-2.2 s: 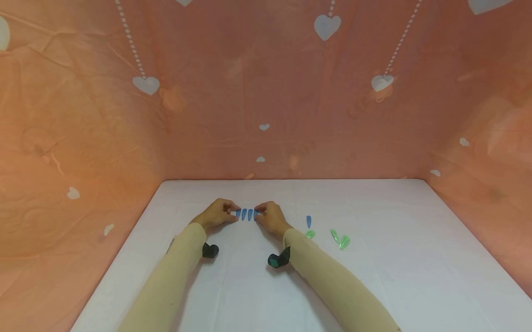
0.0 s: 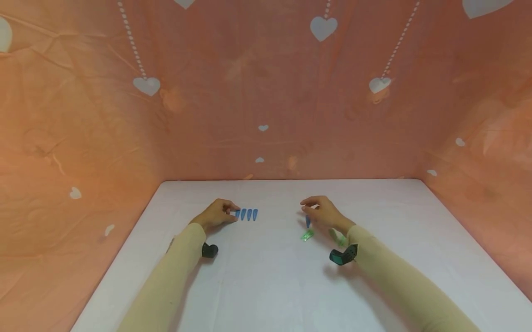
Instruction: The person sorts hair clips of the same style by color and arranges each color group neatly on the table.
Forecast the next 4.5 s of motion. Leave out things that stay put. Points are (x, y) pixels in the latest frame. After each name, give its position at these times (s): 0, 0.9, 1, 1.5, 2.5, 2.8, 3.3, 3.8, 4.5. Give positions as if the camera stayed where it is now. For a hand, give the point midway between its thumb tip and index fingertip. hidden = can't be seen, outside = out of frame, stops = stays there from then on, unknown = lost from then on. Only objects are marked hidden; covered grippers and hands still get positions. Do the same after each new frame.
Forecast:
blue hair clip: (308, 221) (307, 220) (307, 219) (298, 214) (271, 211) (266, 209) (261, 212) stops
right hand: (298, 207) (301, 221) (301, 222) (295, 217) (268, 211) (264, 210) (258, 211) stops

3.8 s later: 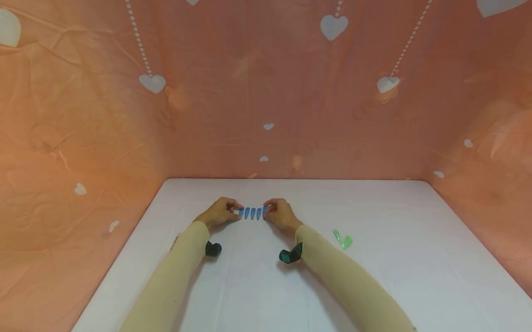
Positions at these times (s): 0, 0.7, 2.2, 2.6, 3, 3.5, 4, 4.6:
right hand: (261, 212) (261, 213) (261, 213) (260, 213) (260, 213) (260, 212) (261, 212) (270, 206)

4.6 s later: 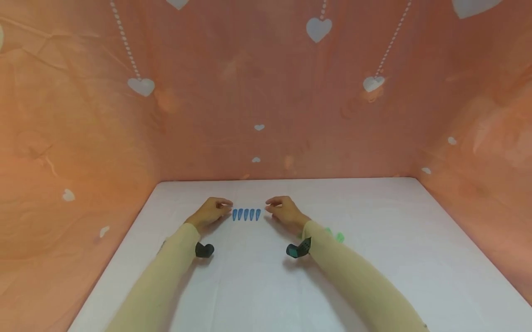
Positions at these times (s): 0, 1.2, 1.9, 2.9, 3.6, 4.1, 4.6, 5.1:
green hair clip: hidden (303, 233) (303, 233) (307, 232) (308, 231) (301, 221) (282, 222) (254, 220)
left hand: (229, 207) (264, 218) (293, 228) (306, 232) (305, 229) (300, 223) (281, 224) (251, 222)
right hand: (263, 207) (307, 212) (315, 224) (326, 226) stops

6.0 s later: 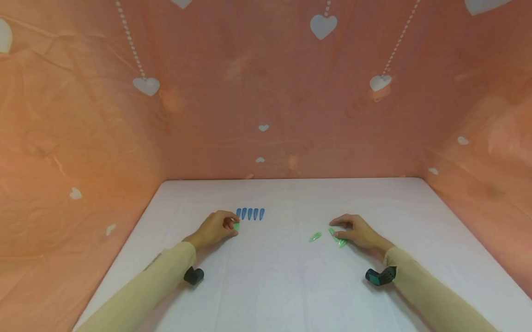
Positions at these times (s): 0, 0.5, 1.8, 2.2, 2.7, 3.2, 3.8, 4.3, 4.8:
green hair clip: (332, 232) (332, 232) (334, 231) (332, 229) (324, 226) (307, 222) (288, 224) (275, 222) (256, 221)
right hand: (329, 230) (330, 230) (327, 231) (326, 230) (319, 225) (302, 221) (283, 224) (270, 223) (253, 220)

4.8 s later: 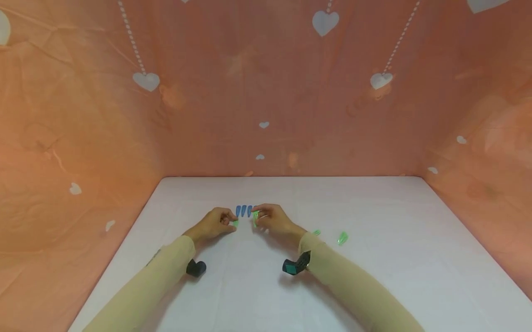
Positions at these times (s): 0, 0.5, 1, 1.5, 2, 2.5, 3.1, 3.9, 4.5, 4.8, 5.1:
green hair clip: (254, 218) (240, 222) stops
right hand: (251, 217) (237, 223) (237, 222) (236, 224) (238, 223) (249, 217) (274, 227) (306, 229) (316, 233) (310, 233) (305, 233)

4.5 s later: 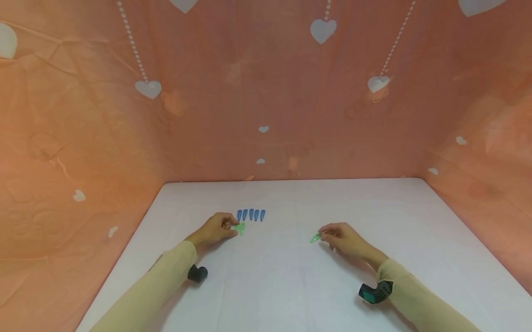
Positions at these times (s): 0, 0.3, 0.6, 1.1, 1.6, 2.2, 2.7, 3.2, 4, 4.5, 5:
green hair clip: (316, 237) (314, 236) (311, 234) (304, 233) (290, 226) (270, 224) (258, 225) (249, 226) stops
right hand: (317, 236) (311, 236) (307, 236) (301, 234) (288, 226) (267, 224) (256, 226) (247, 227) stops

